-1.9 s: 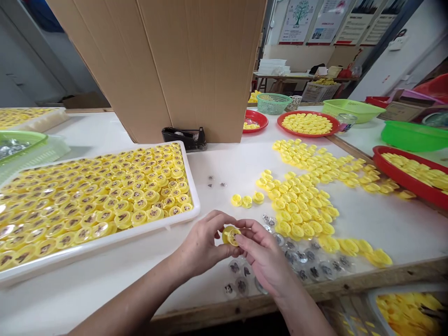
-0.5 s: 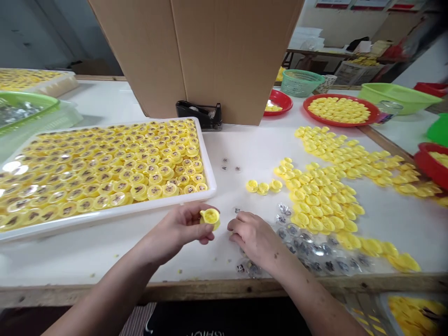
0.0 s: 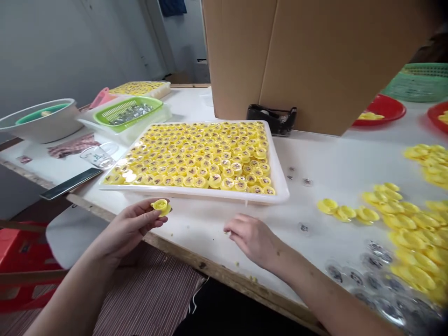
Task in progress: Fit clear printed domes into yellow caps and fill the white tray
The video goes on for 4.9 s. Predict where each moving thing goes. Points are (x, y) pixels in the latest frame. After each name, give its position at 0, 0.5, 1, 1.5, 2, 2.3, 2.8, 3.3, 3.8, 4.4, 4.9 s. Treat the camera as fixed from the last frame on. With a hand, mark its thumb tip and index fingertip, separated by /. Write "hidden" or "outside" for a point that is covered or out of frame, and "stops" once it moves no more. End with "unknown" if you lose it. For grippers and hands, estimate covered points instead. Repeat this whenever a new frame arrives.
yellow plastic cap: (161, 206) (147, 209) (158, 216) (212, 216) (202, 215) (215, 222) (264, 237) (294, 237) (290, 232) (295, 233) (294, 233)
clear printed dome: (303, 228) (303, 228) (303, 228) (303, 228) (303, 228) (304, 228) (305, 228) (307, 229) (320, 232) (319, 226) (320, 230)
left hand: (162, 212)/(166, 200) (147, 214)/(153, 204) (160, 220)/(166, 208) (217, 225)/(218, 211) (203, 218)/(208, 208) (216, 220)/(221, 213) (263, 226)/(270, 233) (301, 230)/(302, 233) (295, 223)/(294, 227) (297, 223)/(298, 229) (297, 222)/(297, 229)
right hand: (235, 235)/(227, 237) (183, 224)/(182, 230) (189, 223)/(183, 229) (227, 208)/(221, 212) (243, 226)/(241, 233) (260, 218)/(255, 219) (275, 231)/(267, 232) (313, 236)/(307, 231) (321, 235)/(316, 231) (321, 233)/(313, 222) (319, 232)/(307, 218)

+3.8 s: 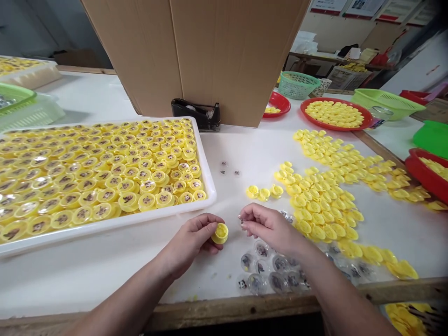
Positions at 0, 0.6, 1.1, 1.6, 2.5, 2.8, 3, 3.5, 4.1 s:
clear printed dome: (243, 223) (236, 222) (237, 226) (229, 173) (214, 172) hidden hidden hidden hidden
clear printed dome: hidden (282, 217) (282, 217) (284, 222) (287, 230) (267, 233) (241, 232) (228, 232) (230, 234)
right hand: (245, 224)/(241, 222) (241, 227)/(236, 216) (241, 225)/(232, 213) (231, 177)/(228, 173) (287, 234)/(281, 227) (267, 243)/(262, 226) (245, 242)/(238, 227) (229, 242)/(219, 225) (231, 242)/(230, 231)

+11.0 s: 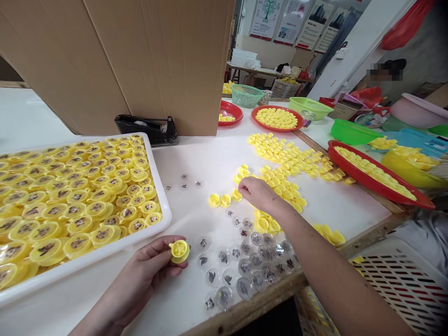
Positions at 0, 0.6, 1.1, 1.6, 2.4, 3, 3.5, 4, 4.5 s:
yellow plastic cap: (179, 251) (182, 254) (181, 252) (179, 254) (182, 254) (184, 258) (185, 252) (187, 258) (184, 257)
clear printed dome: (237, 222) (237, 222) (237, 222) (235, 222) (204, 234) (191, 254) (185, 254) stops
left hand: (177, 247)/(184, 241) (181, 255)/(184, 242) (180, 249)/(184, 241) (180, 250)/(186, 245) (182, 250)/(187, 240) (183, 252)/(190, 245) (181, 254)/(188, 241) (183, 258)/(191, 247) (183, 257)/(190, 247)
right hand: (245, 189)/(243, 193) (281, 219)/(281, 226) (255, 227)/(251, 232) (238, 220)/(242, 224) (209, 232)/(201, 230) (190, 260)/(183, 251) (189, 257)/(184, 242) (194, 262)/(186, 253) (194, 260)/(184, 251)

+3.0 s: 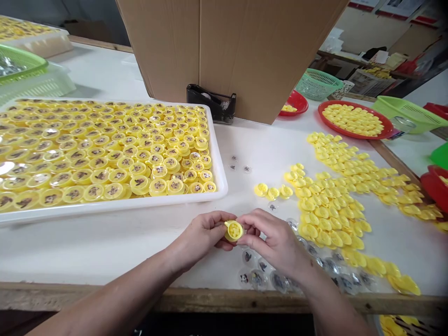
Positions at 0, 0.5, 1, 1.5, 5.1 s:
yellow plastic cap: (234, 231) (235, 227) (235, 233) (235, 230) (185, 147)
clear printed dome: (244, 231) (240, 229) (240, 232) (239, 231) (185, 146)
left hand: (235, 226)/(239, 222) (231, 227)/(235, 218) (232, 231)/(238, 225) (234, 230)/(238, 224) (188, 150)/(191, 145)

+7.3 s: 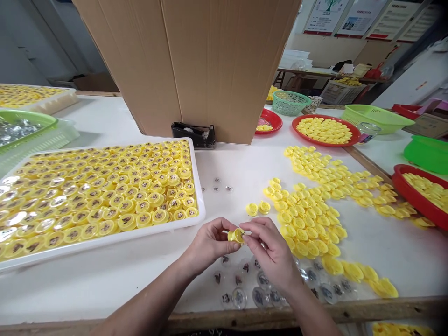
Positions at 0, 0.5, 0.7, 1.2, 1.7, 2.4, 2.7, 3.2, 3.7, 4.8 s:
yellow plastic cap: (235, 236) (233, 235) (233, 239) (235, 243) (231, 246) (237, 248) (234, 249) (235, 243) (235, 242) (171, 187)
clear printed dome: (244, 232) (243, 237) (236, 238) (237, 243) (231, 246) (238, 248) (233, 249) (233, 241) (233, 240) (171, 186)
left hand: (243, 247)/(236, 235) (243, 245)/(239, 230) (241, 247)/(238, 236) (232, 251)/(239, 239) (231, 257)/(239, 241) (237, 253)/(242, 245) (232, 252)/(241, 250) (241, 254)/(237, 241) (239, 251)/(239, 243) (175, 192)/(183, 189)
right hand: (249, 237)/(240, 229) (246, 245)/(240, 234) (243, 245)/(237, 233) (244, 250)/(236, 239) (239, 251)/(229, 245) (245, 254)/(237, 243) (243, 252)/(234, 246) (244, 250)/(242, 238) (239, 246)/(237, 246) (249, 243)/(244, 245)

